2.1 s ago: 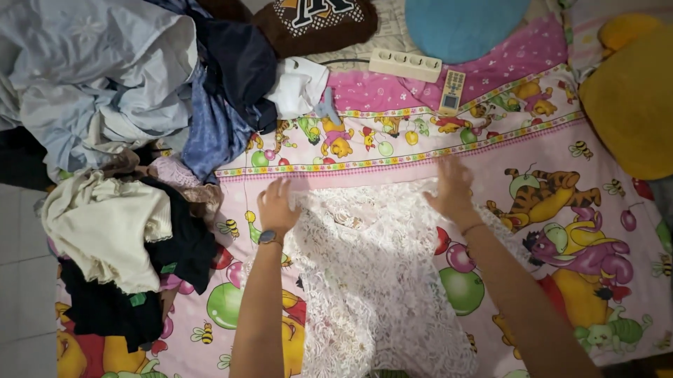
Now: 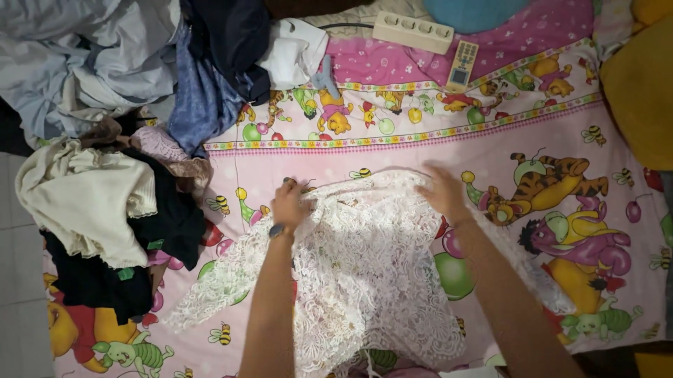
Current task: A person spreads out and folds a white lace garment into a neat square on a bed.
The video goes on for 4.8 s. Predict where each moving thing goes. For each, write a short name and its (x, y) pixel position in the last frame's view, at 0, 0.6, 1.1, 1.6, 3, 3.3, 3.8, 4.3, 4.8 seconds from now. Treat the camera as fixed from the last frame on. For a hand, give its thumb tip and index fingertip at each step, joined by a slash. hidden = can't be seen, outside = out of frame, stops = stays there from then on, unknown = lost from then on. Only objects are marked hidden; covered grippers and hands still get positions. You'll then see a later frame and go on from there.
white lace blouse: (370, 268) (380, 246) (547, 186) outside (363, 240) (360, 236) (359, 238) (360, 230) (357, 231)
left hand: (307, 203)/(302, 192) (313, 163)/(311, 155) (555, 56)/(515, 76) outside (252, 198)/(260, 198) (253, 196)/(260, 184) (323, 201)/(318, 179) (313, 191)/(308, 174) (299, 228)/(288, 212)
right hand: (415, 188)/(420, 173) (476, 152)/(476, 155) outside outside (278, 355)/(265, 323) (275, 358)/(271, 327) (389, 204)/(396, 174) (421, 173)/(433, 151) (429, 215)/(448, 198)

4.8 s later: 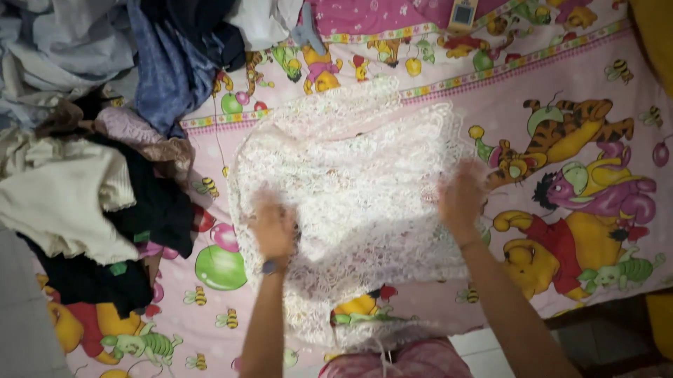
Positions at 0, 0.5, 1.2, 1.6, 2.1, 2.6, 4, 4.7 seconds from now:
white lace blouse: (357, 205) (349, 208) (349, 208) (349, 215) (349, 210) (352, 220) (348, 215) (353, 220)
left hand: (294, 207)/(280, 191) (265, 244)/(253, 228) (251, 318)/(248, 315) (278, 317)/(273, 315) (351, 286)/(353, 266) (315, 191)/(312, 169) (286, 247)/(269, 233) (255, 329)/(245, 316)
right hand: (435, 180)/(456, 160) (466, 209)/(480, 209) (504, 285)/(508, 281) (478, 280)/(494, 273) (404, 230)/(401, 207) (369, 173)/(367, 144) (435, 214)/(453, 193) (494, 269)/(513, 259)

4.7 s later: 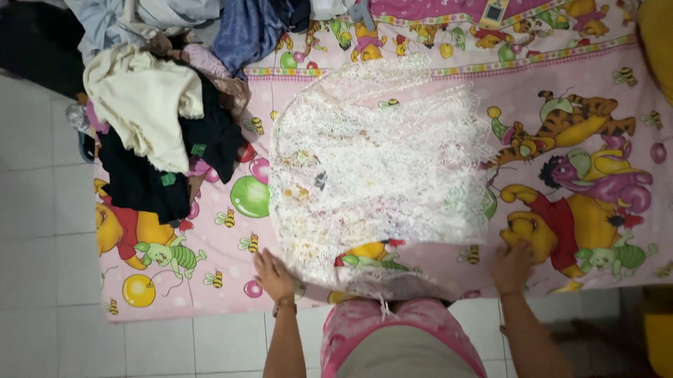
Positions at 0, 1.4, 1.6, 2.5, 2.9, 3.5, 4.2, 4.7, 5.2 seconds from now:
left hand: (276, 255)/(269, 243) (406, 240)/(405, 242) (367, 242)/(369, 242) (370, 268)/(373, 240) (431, 281)/(420, 255) (409, 244)/(408, 246) outside (263, 375)/(216, 373) (377, 295)/(363, 249)
right hand: (501, 244)/(520, 236) (387, 273)/(378, 256) (425, 263)/(437, 233) (445, 285)/(469, 260) (447, 283)/(455, 268) (394, 260)/(390, 249) (399, 271)/(388, 245) (404, 289)/(415, 286) (422, 253)/(423, 252)

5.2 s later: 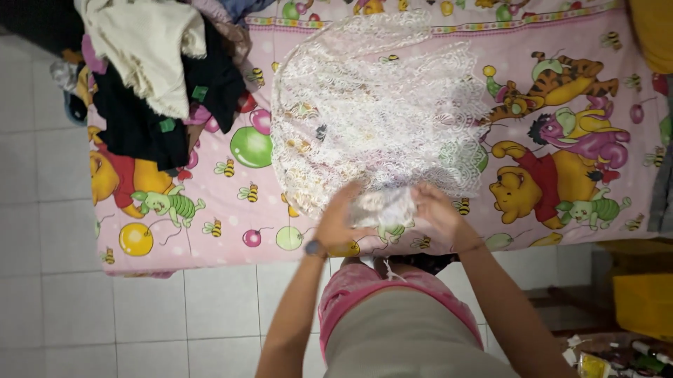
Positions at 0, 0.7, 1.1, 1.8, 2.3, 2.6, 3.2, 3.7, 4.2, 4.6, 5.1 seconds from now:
white lace blouse: (376, 124) (377, 116) (379, 114) (376, 117) (378, 119) (380, 105) (385, 100) (377, 103) stops
left hand: (371, 228)/(358, 185) (294, 158)/(296, 151) (214, 191)/(224, 189) (312, 211)/(304, 189) (309, 205)/(301, 197) (275, 101)/(257, 96) (307, 66)/(303, 42) (282, 154)/(276, 149) (286, 149)/(277, 148) (282, 153)/(275, 152) (283, 161)/(276, 162)
right hand: (414, 192)/(414, 192) (429, 187)/(434, 161) (457, 187)/(453, 174) (427, 172)/(429, 156) (466, 185)/(467, 182) (474, 160)/(475, 156) (472, 119)/(478, 115) (474, 128)/(479, 115) (472, 116)/(477, 115) (466, 128)/(476, 116) (468, 125)/(477, 116)

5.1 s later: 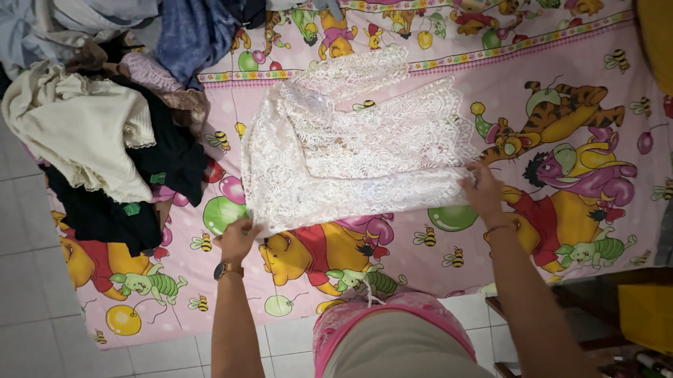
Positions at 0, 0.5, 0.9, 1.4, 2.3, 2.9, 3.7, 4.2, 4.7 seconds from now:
left hand: (262, 225)/(255, 223) (261, 226)/(249, 220) (347, 232)/(344, 210) (368, 247)/(361, 220) (273, 226)/(264, 228) (270, 233)/(263, 236) (270, 233)/(264, 231) (264, 235)/(261, 232) (261, 234)/(259, 231)
right hand: (457, 177)/(466, 164) (455, 175)/(460, 161) (461, 181)/(469, 157) (435, 183)/(458, 163) (316, 113)/(318, 91) (320, 43)/(318, 1) (391, 99)/(408, 81) (377, 101)/(378, 92) (456, 169)/(464, 162)

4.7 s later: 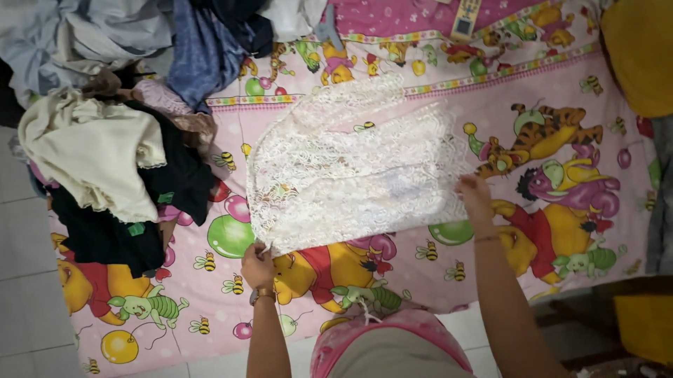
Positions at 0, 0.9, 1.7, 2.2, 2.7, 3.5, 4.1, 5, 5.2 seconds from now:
left hand: (267, 251)/(265, 248) (267, 250)/(262, 246) (264, 253)/(264, 245) (286, 233)/(272, 214) (374, 176)/(370, 166) (347, 165)/(338, 173) (287, 238)/(270, 228) (278, 248)/(277, 238) (325, 222)/(330, 206)
right hand: (456, 183)/(463, 176) (428, 178)/(439, 168) (438, 174)/(454, 169) (414, 157)/(421, 154) (428, 144)/(432, 143) (416, 137)/(416, 135) (417, 166)/(413, 149) (453, 199)/(447, 178) (451, 201)/(448, 180)

